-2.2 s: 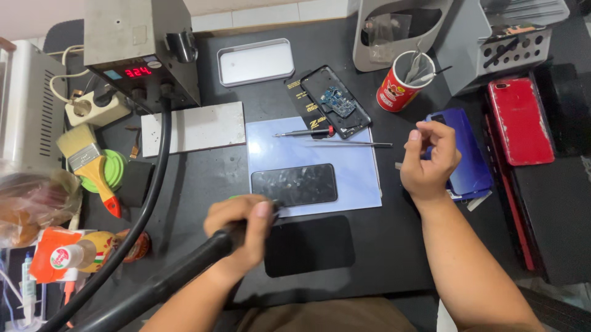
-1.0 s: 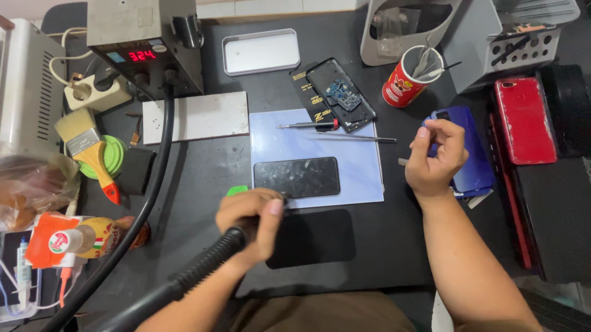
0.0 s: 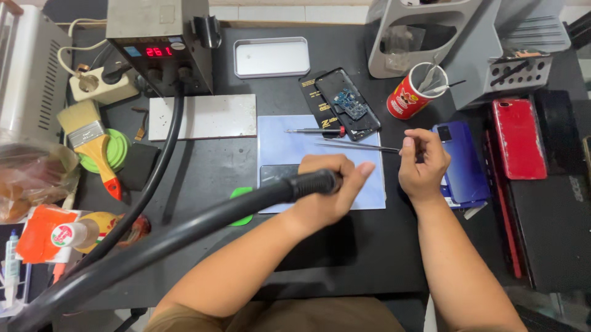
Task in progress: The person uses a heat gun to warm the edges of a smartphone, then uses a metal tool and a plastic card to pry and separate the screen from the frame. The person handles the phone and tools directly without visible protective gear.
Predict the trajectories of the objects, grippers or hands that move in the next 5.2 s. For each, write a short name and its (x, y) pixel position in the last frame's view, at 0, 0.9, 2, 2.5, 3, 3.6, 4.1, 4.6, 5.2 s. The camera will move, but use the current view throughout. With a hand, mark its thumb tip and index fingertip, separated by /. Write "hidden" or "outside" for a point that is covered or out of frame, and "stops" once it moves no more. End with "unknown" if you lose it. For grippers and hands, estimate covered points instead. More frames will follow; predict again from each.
black heat gun handpiece with hose: (323, 182) (253, 162) (217, 167) (298, 176) (216, 212) (293, 190) (221, 200) (284, 207) (216, 191)
left hand: (366, 165)/(350, 186) (269, 148)/(268, 167) (227, 153)/(225, 170) (335, 168)/(324, 186) (242, 200)/(238, 212) (326, 176)/(317, 188) (242, 188)/(241, 201) (314, 194)/(306, 208) (236, 182)/(234, 194)
right hand: (407, 137)/(409, 133) (397, 138)/(398, 135) (394, 135)/(391, 135) (397, 132)/(393, 133) (397, 136)/(392, 135) (404, 133)/(399, 135) (402, 134)/(397, 136) (410, 130)/(404, 133) (413, 131)/(407, 134)

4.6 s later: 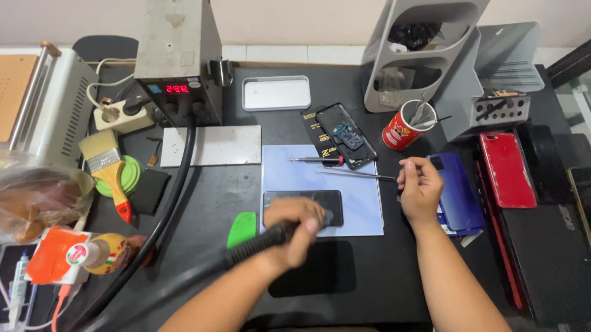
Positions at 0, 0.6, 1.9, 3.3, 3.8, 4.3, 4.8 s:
black heat gun handpiece with hose: (285, 231) (221, 215) (239, 226) (296, 240) (235, 245) (275, 253) (255, 245)
left hand: (315, 218)/(306, 232) (240, 205)/(238, 218) (266, 212)/(262, 225) (334, 219)/(320, 238) (268, 222)/(259, 242) (308, 234)/(293, 252) (285, 224)/(275, 247)
right hand: (406, 159)/(401, 162) (409, 160)/(403, 163) (431, 160)/(416, 161) (433, 157)/(417, 160) (429, 161)/(413, 165) stops

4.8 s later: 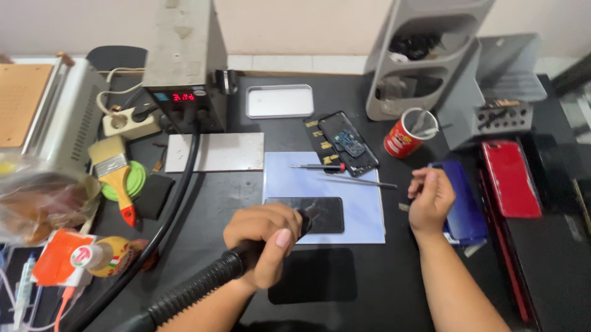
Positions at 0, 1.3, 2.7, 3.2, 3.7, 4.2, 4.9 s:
black heat gun handpiece with hose: (255, 250) (246, 255) (270, 222) (248, 260) (235, 236) (266, 276) (304, 260)
left hand: (285, 230)/(275, 252) (276, 238)/(263, 259) (297, 200)/(293, 224) (278, 240)/(265, 261) (262, 215)/(255, 238) (299, 267)/(281, 281) (338, 243)/(321, 260)
right hand: (431, 168)/(415, 172) (426, 170)/(409, 176) (441, 168)/(420, 172) (439, 169)/(418, 173) (444, 166)/(423, 171) (434, 171)/(413, 176) (438, 168)/(418, 174)

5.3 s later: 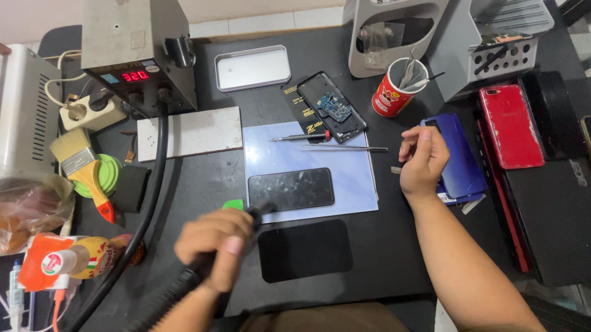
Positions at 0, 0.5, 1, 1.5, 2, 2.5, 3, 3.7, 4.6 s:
black heat gun handpiece with hose: (211, 255) (276, 209) (219, 242) (292, 236) (221, 207) (278, 244) (252, 193) (218, 234) (228, 263)
left hand: (237, 236)/(230, 254) (306, 187)/(301, 202) (249, 228)/(243, 242) (326, 222)/(309, 237) (251, 183)/(243, 204) (312, 236)/(295, 249) (283, 167)/(281, 183) (246, 216)/(240, 233) (260, 248)/(250, 264)

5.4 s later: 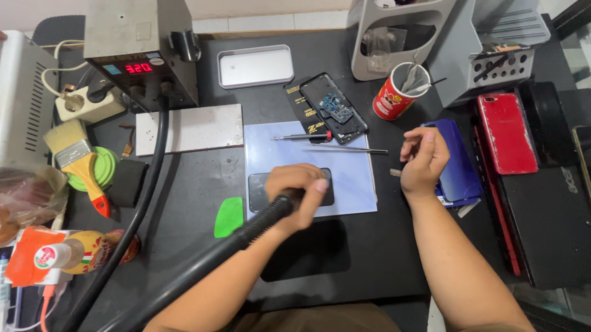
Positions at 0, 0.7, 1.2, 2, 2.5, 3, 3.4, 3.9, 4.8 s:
black heat gun handpiece with hose: (291, 198) (222, 250) (237, 203) (213, 250) (277, 191) (233, 251) (217, 205) (270, 239) (282, 203)
left hand: (323, 179)/(312, 196) (253, 235)/(243, 249) (267, 181)/(261, 201) (244, 237)/(233, 252) (311, 171)/(302, 189) (269, 236)/(254, 252) (242, 179)/(239, 201) (306, 226)/(290, 242) (317, 180)/(309, 196)

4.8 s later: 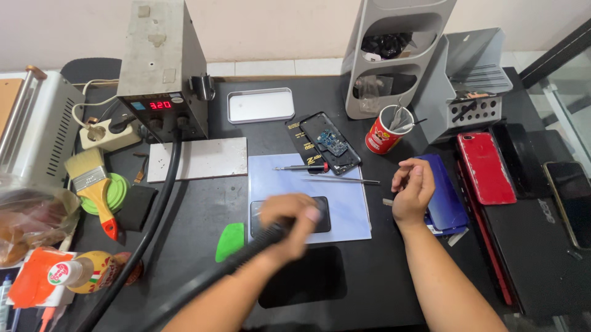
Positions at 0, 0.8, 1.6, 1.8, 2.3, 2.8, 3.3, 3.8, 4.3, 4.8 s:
black heat gun handpiece with hose: (282, 228) (225, 234) (226, 257) (230, 235) (293, 250) (223, 280) (249, 234) (278, 267) (200, 276) (205, 230)
left hand: (315, 207)/(307, 222) (250, 209)/(246, 227) (253, 234)/(244, 254) (257, 212)/(251, 233) (326, 227)/(312, 244) (254, 259)/(244, 276) (279, 210)/(272, 227) (311, 247)/(296, 267) (228, 250)/(221, 272) (228, 206)/(225, 228)
right hand: (420, 161)/(402, 161) (425, 164)/(405, 166) (425, 166)/(405, 168) (427, 166)/(407, 167) (428, 164)/(407, 164) (431, 167)/(410, 167) (431, 165)/(410, 166) (429, 166)/(409, 167) (436, 166)/(415, 167) (435, 166)/(414, 167)

